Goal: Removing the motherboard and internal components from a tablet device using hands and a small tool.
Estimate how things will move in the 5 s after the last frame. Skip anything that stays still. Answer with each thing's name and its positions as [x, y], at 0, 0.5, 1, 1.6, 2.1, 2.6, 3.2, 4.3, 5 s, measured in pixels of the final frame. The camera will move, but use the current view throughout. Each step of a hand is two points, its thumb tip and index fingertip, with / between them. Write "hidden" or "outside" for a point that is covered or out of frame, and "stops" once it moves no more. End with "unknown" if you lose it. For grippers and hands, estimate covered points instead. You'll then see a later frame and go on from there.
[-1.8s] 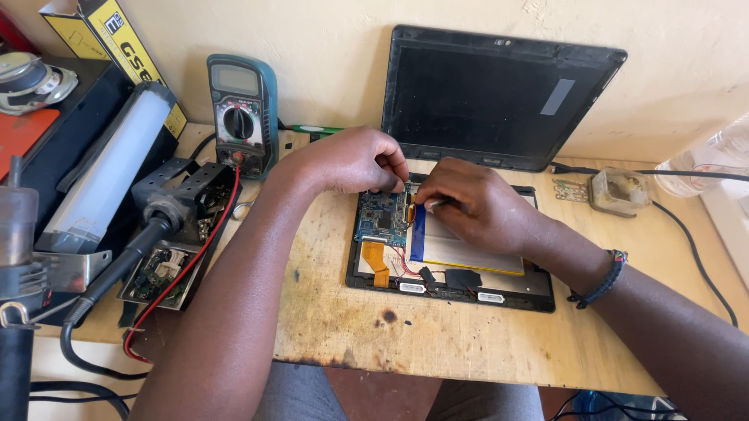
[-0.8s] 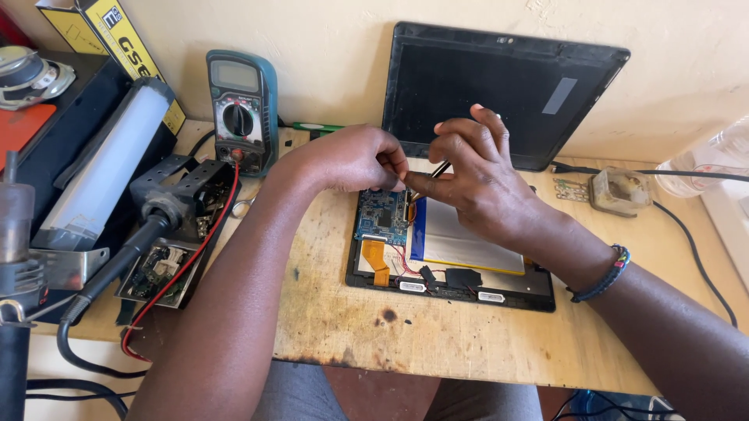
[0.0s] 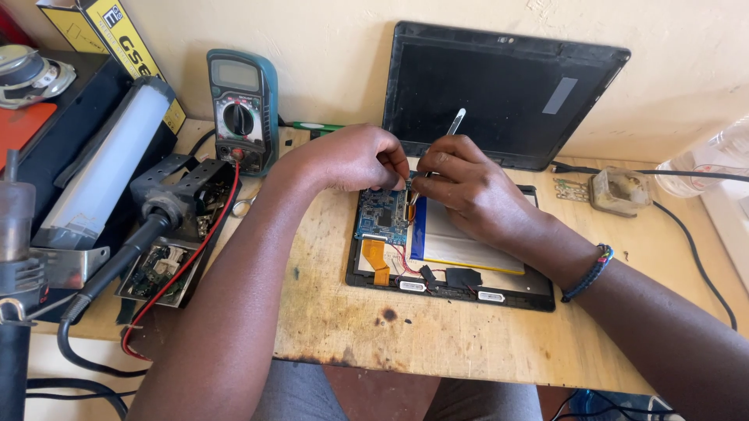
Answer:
metal tweezers: [442, 149] [441, 150] [444, 150] [456, 204] [465, 248] [473, 273] [465, 282] [457, 284] [455, 278]
left hand: [401, 188]/[404, 183] [401, 189]/[403, 182] [399, 218]/[403, 182] [398, 220]/[403, 181] [402, 217]/[405, 178] [412, 237]/[380, 201] [413, 233]/[374, 199] [409, 230]/[367, 212] [407, 229]/[368, 216]
right hand: [427, 173]/[412, 188] [428, 177]/[409, 191] [428, 179]/[409, 194] [444, 181]/[426, 190] [438, 228]/[438, 225] [445, 247]/[445, 248] [444, 258]/[446, 266] [439, 255]/[446, 255] [443, 252]/[443, 247]

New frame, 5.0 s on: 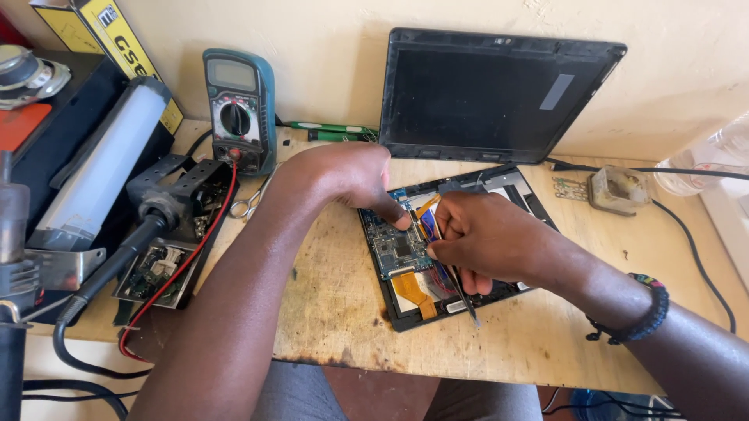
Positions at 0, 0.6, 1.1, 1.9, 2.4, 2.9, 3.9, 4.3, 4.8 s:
opened tablet with exposed motherboard and battery: [454, 246] [454, 246] [454, 247] [453, 248] [455, 247] [460, 246] [460, 242] [447, 232] [448, 231]
metal tweezers: [453, 277] [454, 282] [456, 280] [456, 275] [459, 275] [486, 243] [508, 186] [552, 202] [500, 173]
left hand: [404, 228]/[365, 215] [405, 228]/[368, 216] [403, 229]/[368, 218] [404, 229]/[371, 218] [404, 231]/[372, 219] [404, 230]/[372, 217] [363, 202]/[367, 206] [350, 175]/[366, 170] [339, 149]/[358, 160]
right hand: [441, 251]/[441, 247] [433, 256]/[443, 252] [437, 250]/[443, 250] [438, 252]/[441, 246] [440, 253]/[443, 247] [461, 217]/[464, 213] [534, 175]/[527, 182] [530, 176]/[527, 188] [511, 165]/[498, 174]

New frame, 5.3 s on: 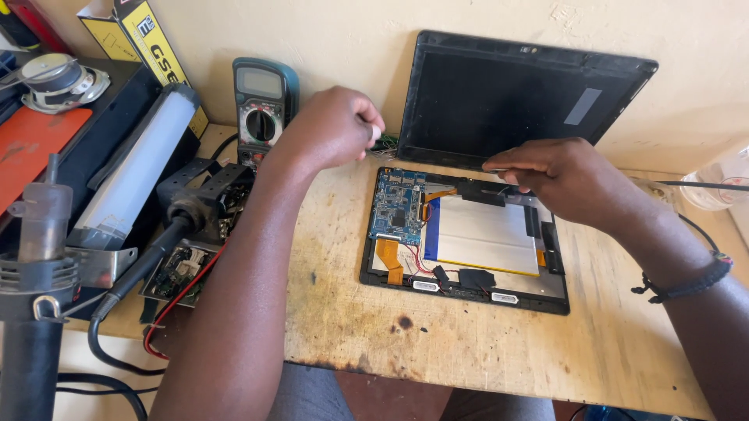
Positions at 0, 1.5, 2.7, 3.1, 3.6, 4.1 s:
metal tweezers: [503, 173] [475, 175] hidden hidden hidden hidden
green precision screwdriver: hidden [358, 52] [397, 104] [410, 105] [410, 106] [410, 112]
left hand: [373, 131]/[383, 139] [332, 7]/outside [354, 154]/[384, 163] [361, 160]/[383, 171] [369, 165]/[382, 170] [370, 165]/[381, 170]
right hand: [513, 173]/[487, 164] [493, 168]/[477, 166] [389, 114]/[400, 82] [404, 120]/[410, 94] [402, 121]/[413, 95] [400, 126]/[407, 107]

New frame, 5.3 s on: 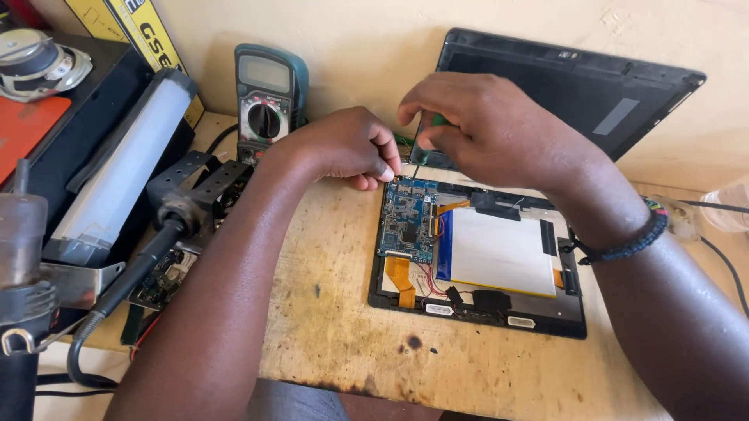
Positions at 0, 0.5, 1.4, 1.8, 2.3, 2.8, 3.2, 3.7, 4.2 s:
green precision screwdriver: [431, 136] [435, 131] [436, 133] [448, 122] [452, 133] [453, 134] [451, 134] [455, 138] [456, 128]
left hand: [387, 173]/[399, 181] [391, 169]/[406, 176] [407, 174]/[417, 183] [416, 181]/[416, 180] [408, 176]/[406, 181] [407, 171]/[405, 178] [401, 151]/[414, 157] [419, 175]/[423, 176] [417, 175]/[425, 176]
right hand: [428, 132]/[408, 125] [434, 158]/[418, 120] [445, 142]/[430, 137] [448, 134]/[440, 129] [460, 141]/[445, 140] [444, 153]/[436, 146] [462, 146]/[437, 134] [445, 122]/[446, 133] [432, 155]/[440, 125]

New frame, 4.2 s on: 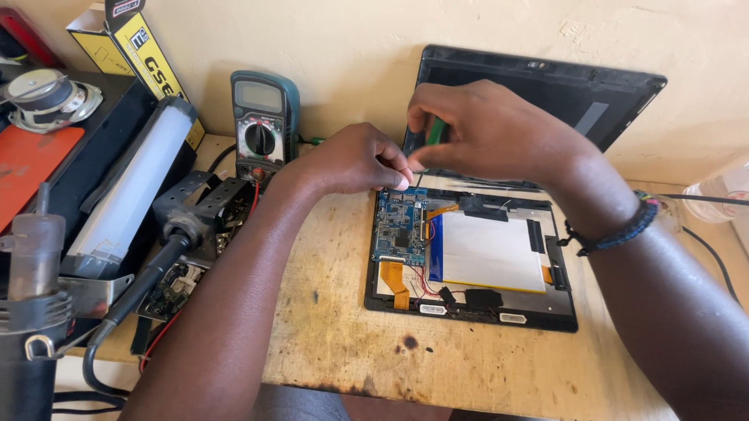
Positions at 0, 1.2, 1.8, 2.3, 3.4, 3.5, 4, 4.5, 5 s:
green precision screwdriver: [434, 136] [438, 113] [435, 126] [409, 157] [418, 183] [415, 183] [446, 231] [469, 266] [468, 259]
left hand: [404, 182]/[412, 183] [356, 172]/[363, 184] [334, 157]/[363, 172] [364, 199]/[373, 203] [375, 170]/[376, 179] [376, 171]/[377, 181] [373, 184]/[377, 186] [382, 184]/[381, 193] [383, 181]/[382, 192]
right hand: [414, 162]/[420, 134] [430, 123]/[428, 118] [425, 136]/[426, 135] [393, 185]/[391, 184] [411, 203]/[404, 206] [406, 204]/[400, 204] [399, 259]/[407, 262] [405, 269]/[399, 278] [398, 265]/[394, 284]

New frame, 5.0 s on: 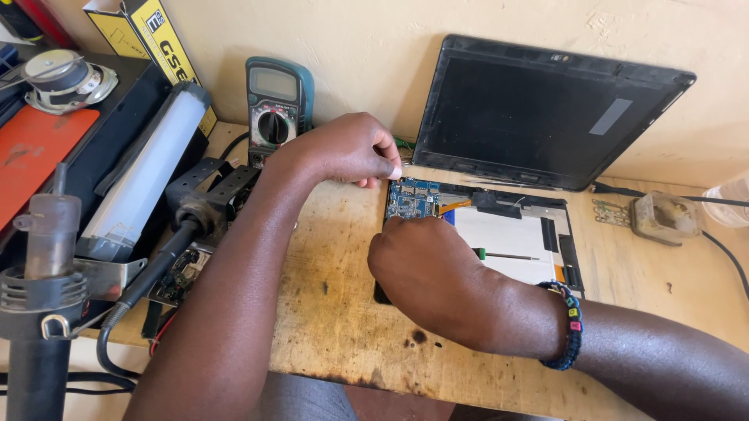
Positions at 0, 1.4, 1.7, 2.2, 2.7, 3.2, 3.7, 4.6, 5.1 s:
green precision screwdriver: [481, 254] hidden hidden hidden hidden hidden [469, 179] stops
left hand: [398, 173]/[396, 184] [394, 203]/[396, 204] [395, 183]/[396, 185] [394, 186]/[396, 187] [393, 191]/[396, 186] [393, 193]/[396, 186] [394, 188]/[397, 184] [397, 172]/[399, 178] [398, 172]/[397, 180]
right hand: [409, 258]/[404, 276] [423, 247]/[384, 264] [421, 259]/[384, 278] [405, 266]/[386, 278] [411, 257]/[371, 265] [407, 261]/[368, 269] [455, 191]/[426, 191] [460, 199]/[446, 209] [461, 196]/[457, 212]

